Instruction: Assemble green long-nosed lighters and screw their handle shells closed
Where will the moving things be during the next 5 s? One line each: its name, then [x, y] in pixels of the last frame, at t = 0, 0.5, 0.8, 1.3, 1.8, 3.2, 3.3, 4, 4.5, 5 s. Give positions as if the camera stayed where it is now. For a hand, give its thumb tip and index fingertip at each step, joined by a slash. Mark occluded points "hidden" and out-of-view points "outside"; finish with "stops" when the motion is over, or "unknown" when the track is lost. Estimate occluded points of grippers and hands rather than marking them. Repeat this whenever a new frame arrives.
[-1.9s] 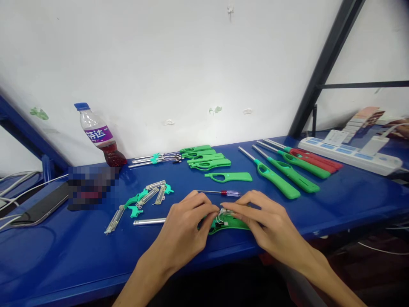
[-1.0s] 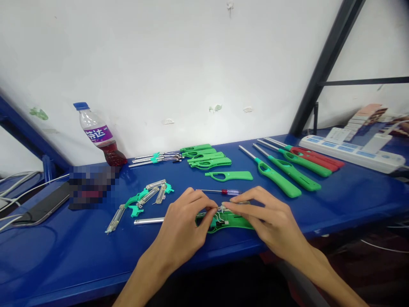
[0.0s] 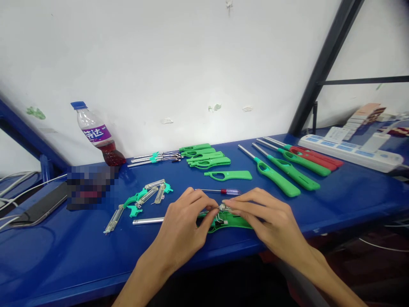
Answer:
left hand: [215, 208]/[220, 213] [213, 206]/[218, 213] [213, 207]/[218, 215] [215, 209]/[220, 217] [214, 206]/[218, 211] [207, 219]/[208, 213] [207, 219]/[209, 216] [202, 213]/[210, 214] [201, 215]/[212, 218] [202, 214]/[209, 218]
right hand: [237, 208]/[222, 203] [238, 208]/[223, 203] [237, 209]/[221, 205] [237, 210]/[221, 207] [236, 207]/[225, 203] [233, 205]/[225, 205] [232, 205]/[225, 206] [234, 205]/[229, 212] [233, 205]/[229, 215] [234, 205]/[230, 216]

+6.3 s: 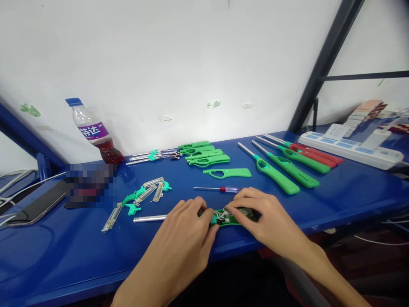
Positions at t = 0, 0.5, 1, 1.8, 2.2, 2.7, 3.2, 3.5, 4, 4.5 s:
left hand: [211, 221]/[214, 222] [212, 221]/[217, 223] [211, 227]/[222, 223] [210, 226]/[222, 214] [210, 226]/[223, 207] [209, 225]/[226, 210] [209, 226]/[225, 212] [210, 225]/[225, 212] [210, 226]/[223, 218] [212, 228]/[225, 218]

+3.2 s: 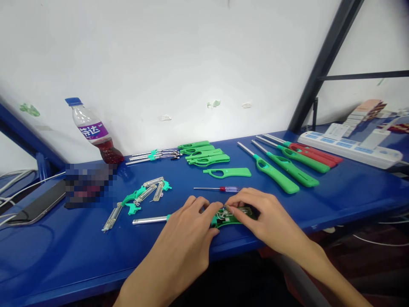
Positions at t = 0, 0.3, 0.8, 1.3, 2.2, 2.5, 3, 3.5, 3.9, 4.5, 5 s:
left hand: [209, 226]/[225, 212] [210, 225]/[225, 212] [211, 226]/[223, 218] [212, 227]/[225, 218] [210, 227]/[221, 222] [210, 226]/[219, 224] [210, 226]/[221, 226] [211, 226]/[222, 225] [210, 226]/[222, 227] [211, 227]/[223, 226] [205, 220]/[219, 221]
right hand: [231, 205]/[226, 211] [230, 205]/[226, 212] [230, 205]/[225, 211] [230, 206]/[226, 212] [231, 205]/[224, 205] [231, 205]/[225, 208] [231, 205]/[225, 207] [231, 210]/[227, 212] [234, 210]/[227, 214] [232, 213]/[230, 213] [236, 173]/[228, 168]

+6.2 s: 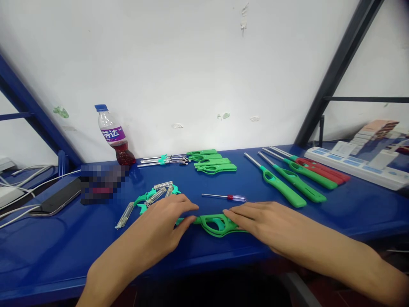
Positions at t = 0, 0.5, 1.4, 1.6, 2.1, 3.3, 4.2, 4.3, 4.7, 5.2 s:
green long-nosed lighter: [214, 228] [214, 227] [215, 227] [214, 227] [214, 231] [221, 224] [225, 226] [226, 227] [228, 226] [230, 230]
green handle shell half: [225, 223] [225, 224] [226, 225] [226, 225] [228, 229] [236, 227] [242, 232] [243, 232] [245, 231] [246, 235]
left hand: [192, 216]/[201, 211] [195, 218]/[203, 222] [194, 219]/[199, 228] [197, 225]/[201, 227] [173, 226]/[183, 216] [199, 214]/[202, 218] [204, 216]/[212, 217] [205, 216]/[213, 218] [207, 217]/[214, 219] [206, 219]/[219, 224]
right hand: [259, 226]/[223, 217] [259, 227]/[222, 220] [252, 235]/[219, 218] [243, 239]/[218, 218] [242, 246]/[225, 219] [246, 236]/[230, 216] [245, 241]/[234, 216] [246, 240]/[236, 217] [250, 238]/[238, 217] [249, 243]/[237, 222]

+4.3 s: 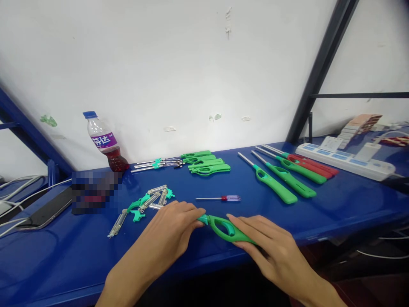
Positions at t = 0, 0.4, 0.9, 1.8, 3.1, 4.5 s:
green long-nosed lighter: [219, 228] [221, 227] [222, 231] [212, 224] [208, 225] [209, 221]
green handle shell half: [235, 232] [236, 231] [238, 235] [226, 229] [214, 224] [216, 220]
left hand: [198, 219]/[207, 220] [200, 219]/[208, 221] [199, 222]/[213, 225] [192, 218]/[203, 224] [199, 223]/[207, 227] [209, 224]/[211, 225]
right hand: [239, 239]/[228, 217] [242, 238]/[229, 218] [242, 243]/[229, 222] [231, 234]/[221, 216] [219, 210]/[218, 218] [218, 220]/[212, 217]

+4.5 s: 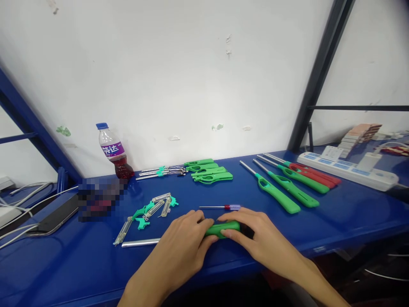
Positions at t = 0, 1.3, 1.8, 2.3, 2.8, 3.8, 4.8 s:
green long-nosed lighter: [213, 230] [193, 230] [193, 230] [193, 230] [193, 230] [193, 230] [221, 226]
green handle shell half: [220, 229] [207, 227] [207, 227] [207, 227] [207, 227] [207, 227] [225, 224]
small screwdriver with red and purple handle: [224, 207] [225, 207] [225, 207] [234, 199] [225, 181] [223, 183] [230, 188]
left hand: [213, 233]/[215, 234] [155, 213]/[158, 217] [155, 209]/[156, 217] [178, 203]/[176, 212] [204, 209]/[204, 216] [204, 209]/[205, 216] [218, 217]/[220, 223]
right hand: [222, 229]/[216, 226] [241, 204]/[231, 203] [237, 209]/[228, 206] [242, 188]/[237, 181] [233, 166]/[224, 155] [231, 168]/[220, 154] [229, 173]/[218, 165]

